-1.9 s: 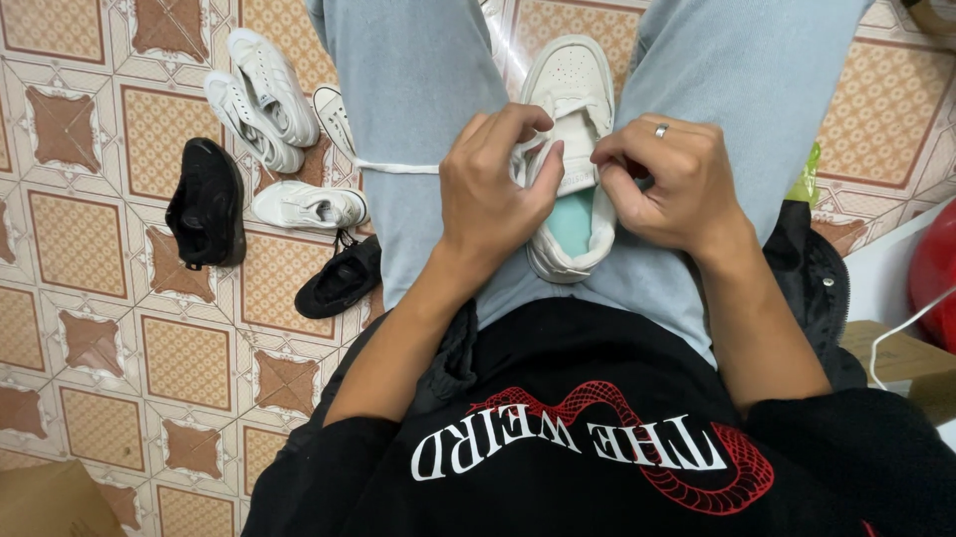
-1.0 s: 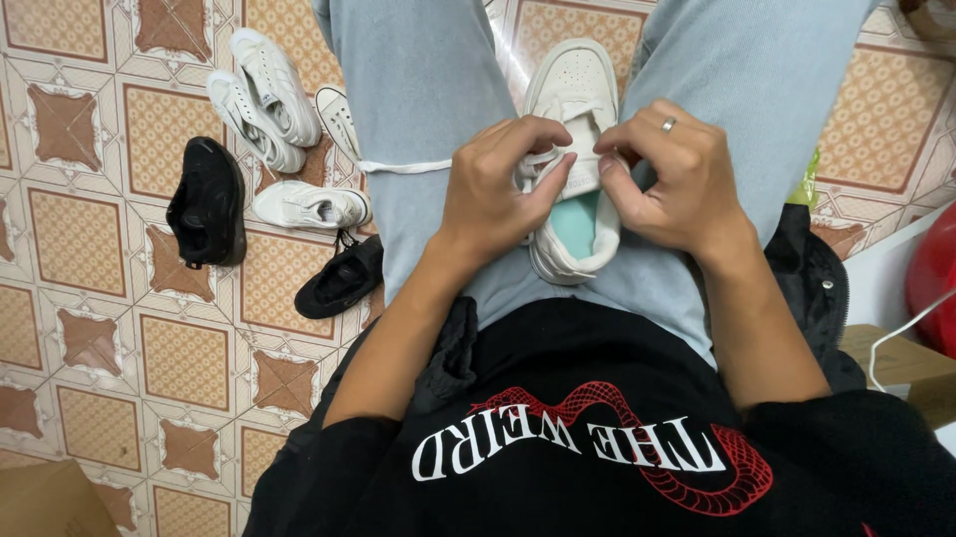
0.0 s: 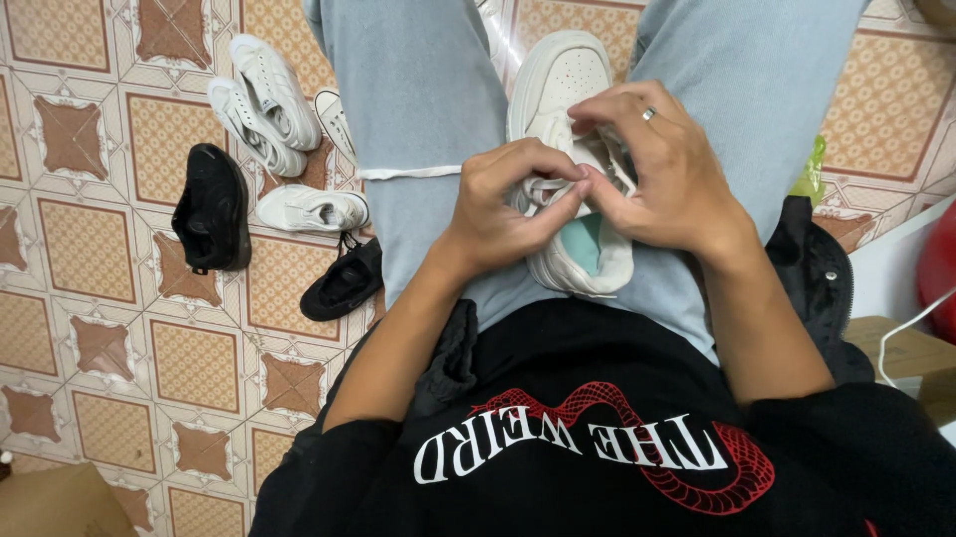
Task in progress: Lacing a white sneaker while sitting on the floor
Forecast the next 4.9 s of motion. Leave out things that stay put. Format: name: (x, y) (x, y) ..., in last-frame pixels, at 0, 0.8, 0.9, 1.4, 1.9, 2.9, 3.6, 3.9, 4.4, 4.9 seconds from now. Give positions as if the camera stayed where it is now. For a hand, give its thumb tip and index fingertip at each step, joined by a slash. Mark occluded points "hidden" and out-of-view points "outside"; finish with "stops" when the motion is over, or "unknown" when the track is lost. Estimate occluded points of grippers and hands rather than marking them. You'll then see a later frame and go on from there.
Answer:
white sneaker with teal insole: (572, 161) (585, 164) (587, 163) (589, 162) (602, 162) stops
white shoelace: (547, 189) (561, 178) (564, 177) (569, 173) (605, 153) (636, 124) (628, 127) (638, 126) (652, 120) (651, 121)
left hand: (582, 191)/(575, 179) (579, 174)/(573, 164) (581, 175)/(571, 157) (583, 176)/(576, 166) (592, 187)/(575, 146) (594, 182)/(582, 162) stops
right hand: (589, 173)/(579, 117) (602, 163)/(605, 147) (608, 164)/(608, 155) (602, 159)/(603, 149) (636, 165)/(642, 161) (698, 90)/(730, 74) (654, 111)/(709, 85) (684, 98)/(720, 83) (716, 86)/(742, 69) (706, 90)/(730, 74)

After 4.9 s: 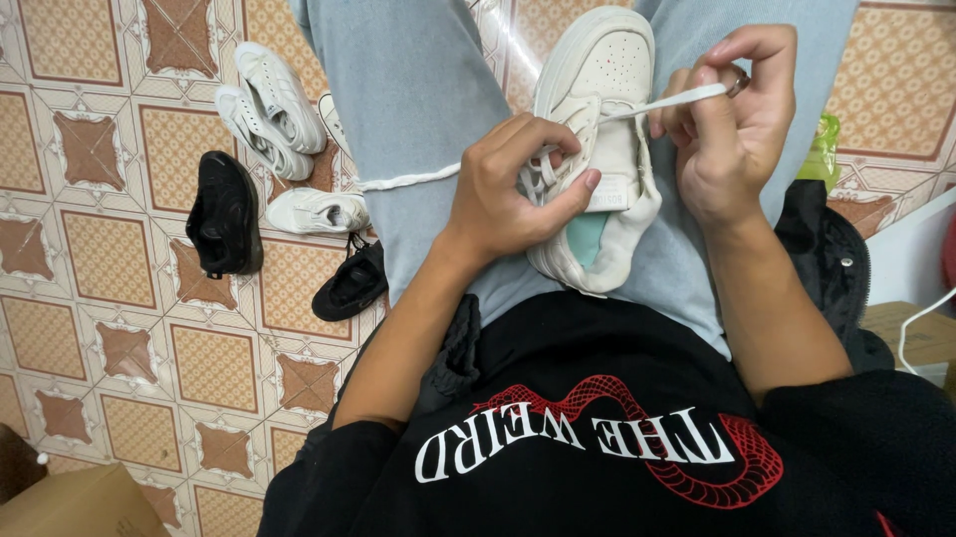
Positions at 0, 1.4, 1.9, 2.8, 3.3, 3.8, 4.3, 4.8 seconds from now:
white shoelace: (642, 109) (644, 102) (641, 101) (626, 145) (629, 147) (640, 136) (651, 129) (665, 137)
left hand: (589, 175)/(574, 159) (591, 173)/(580, 150) (583, 171)/(575, 155) (578, 169)/(573, 155) (584, 170)/(572, 153) (590, 176)/(573, 155) (593, 178)/(576, 157) (587, 190)/(573, 183)
right hand: (697, 74)/(721, 55) (709, 78)/(735, 41) (699, 70)/(716, 43) (615, 126)/(659, 149) (631, 121)/(670, 159) (678, 113)/(702, 145) (715, 98)/(706, 134) (797, 95)/(722, 164)

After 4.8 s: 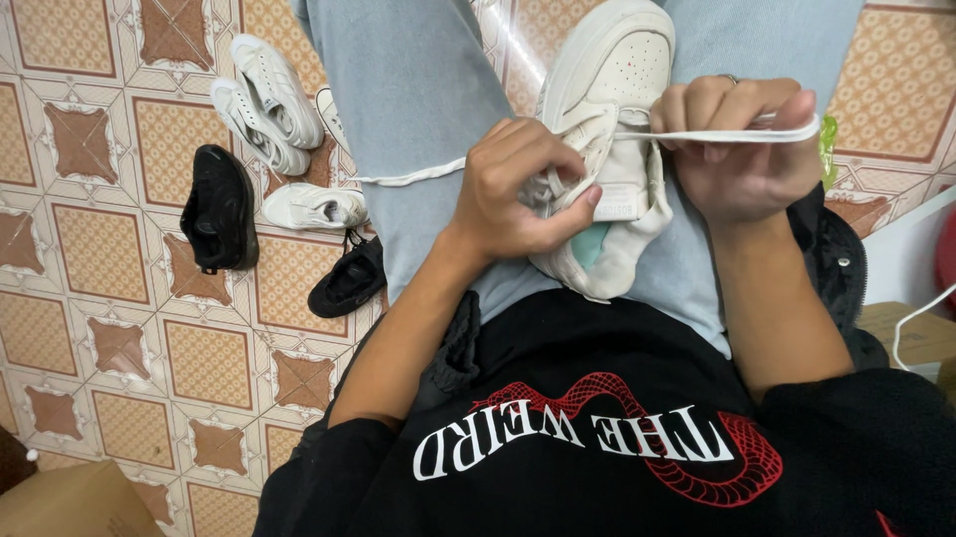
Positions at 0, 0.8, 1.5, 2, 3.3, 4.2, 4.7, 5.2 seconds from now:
white sneaker with teal insole: (608, 149) (614, 167) (600, 156) stops
white shoelace: (672, 136) (670, 208) (635, 125) (633, 128) (690, 101) (684, 117) (691, 107) (628, 114)
left hand: (591, 189)/(578, 182) (551, 226)/(524, 221) (548, 193)/(523, 199) (548, 193)/(526, 199) (561, 172)/(541, 180) (540, 171)/(531, 178) stops
right hand: (808, 96)/(729, 165) (822, 245)/(760, 273) (706, 123)/(712, 160) (688, 107)/(705, 120) outside/(917, 88) (819, 49)/outside (744, 82)/(767, 43) (631, 124)/(651, 107)

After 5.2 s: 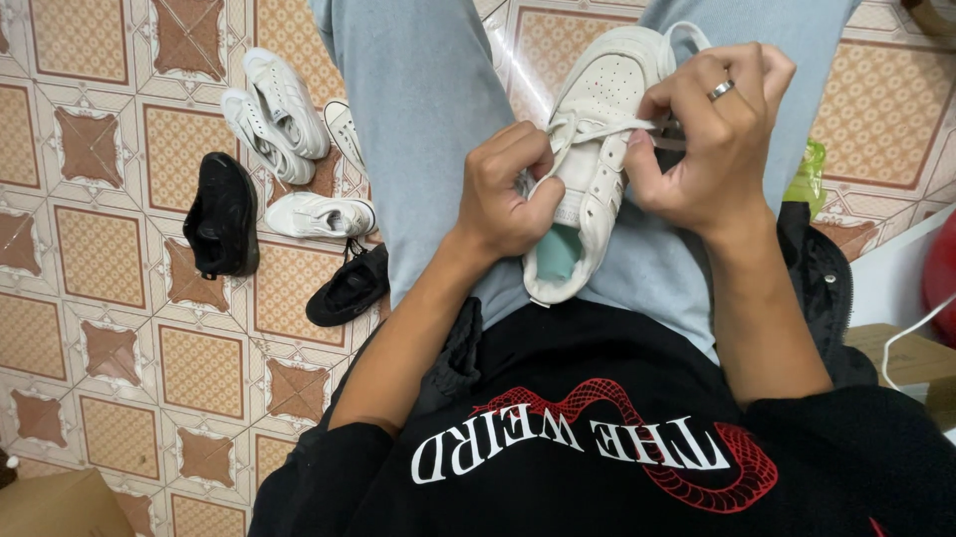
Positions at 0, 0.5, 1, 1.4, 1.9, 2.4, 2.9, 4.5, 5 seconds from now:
white sneaker with teal insole: (596, 161) (597, 160) (595, 161) (595, 160) (588, 166) (574, 169) (568, 169) (592, 178) (600, 188)
white shoelace: (627, 127) (636, 117) (719, 103) (684, 82) (665, 89) (585, 131) (574, 128) hidden hidden
left hand: (547, 177)/(538, 182) (549, 177)/(542, 184) (550, 178)/(544, 182) (549, 179)/(543, 182) (553, 189)/(537, 196) (553, 192)/(539, 201) (550, 177)/(541, 188) (561, 175)/(532, 201) (571, 186)/(535, 212)
right hand: (631, 136)/(649, 120) (648, 100)/(659, 104) (806, 50)/(826, 34) (663, 113)/(677, 103) (614, 135)/(633, 119) (584, 177)/(587, 135) (579, 132)/(585, 129) unknown

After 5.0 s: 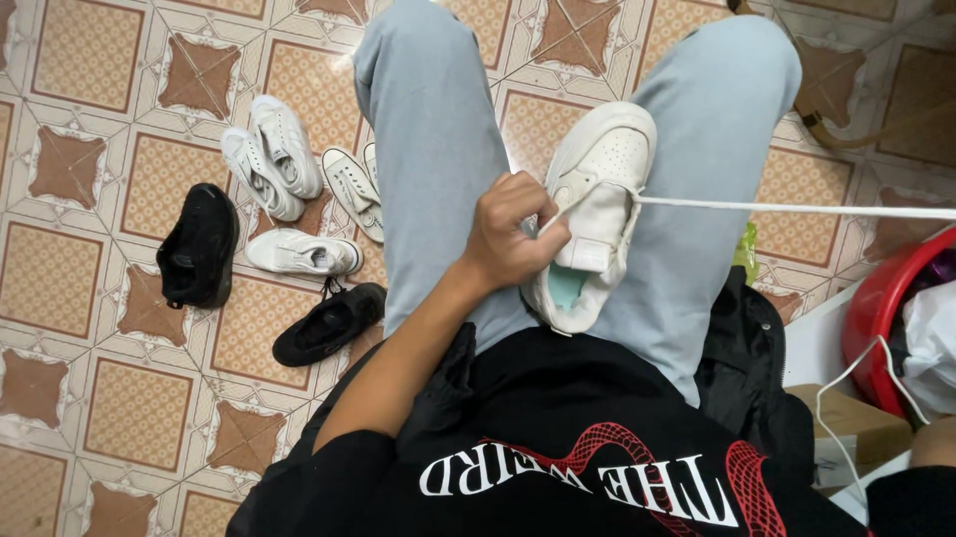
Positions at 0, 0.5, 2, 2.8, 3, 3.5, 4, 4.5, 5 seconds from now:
white sneaker with teal insole: (592, 215) (594, 223) (587, 218) (608, 221) (590, 204) (584, 205) (588, 206) (586, 206) (570, 204)
white shoelace: hidden hidden (627, 244) (588, 256) (607, 261) (653, 256) (658, 257) (655, 256) (593, 186)
left hand: (567, 213)/(536, 233) (563, 218)/(540, 233) (561, 230)/(552, 228) (610, 276)/(603, 189) (634, 293)/(634, 220) (608, 276)/(618, 281) (598, 269)/(603, 279) (597, 267)/(602, 279) (516, 167)/(533, 188)

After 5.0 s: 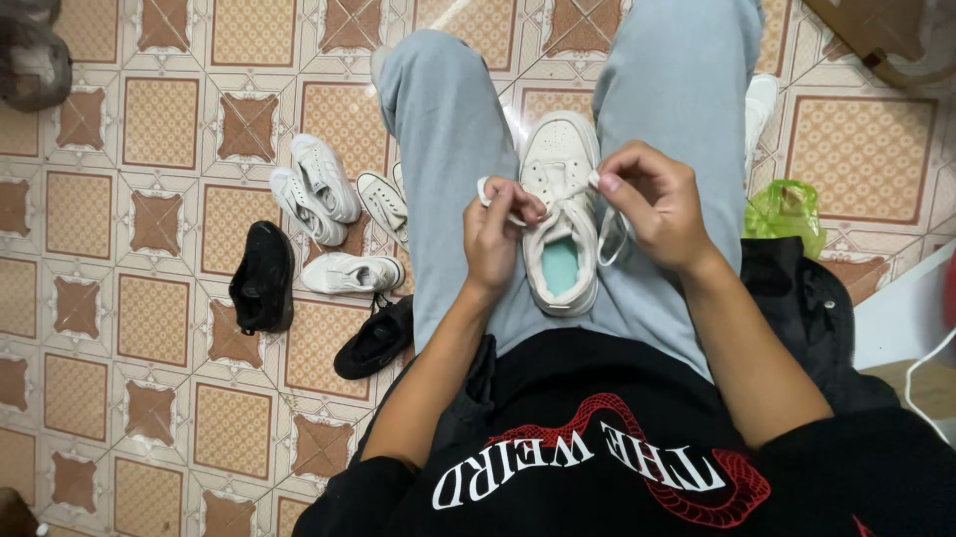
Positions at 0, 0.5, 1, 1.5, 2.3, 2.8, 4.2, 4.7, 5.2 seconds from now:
white sneaker with teal insole: (560, 213) (560, 213) (560, 213) (559, 214) (565, 214) (569, 216) (551, 237) (558, 229) (556, 225)
white shoelace: (583, 194) (579, 195) (578, 195) (574, 189) (584, 222) (598, 280) (671, 228) (662, 223) (712, 223)
left hand: (505, 185)/(525, 202) (507, 186)/(525, 202) (506, 186)/(524, 202) (565, 229)/(569, 243) (557, 239)/(571, 219) (576, 238)/(585, 217) (502, 240)/(504, 232) (552, 232)/(549, 227) (565, 229)/(565, 224)
right hand: (601, 184)/(602, 190) (593, 183)/(593, 191) (593, 185)/(593, 192) (591, 186)/(607, 190) (594, 246)/(593, 257) (616, 304)/(614, 301) (838, 139)/(848, 124) (743, 161)/(744, 126) (580, 225)/(587, 240)

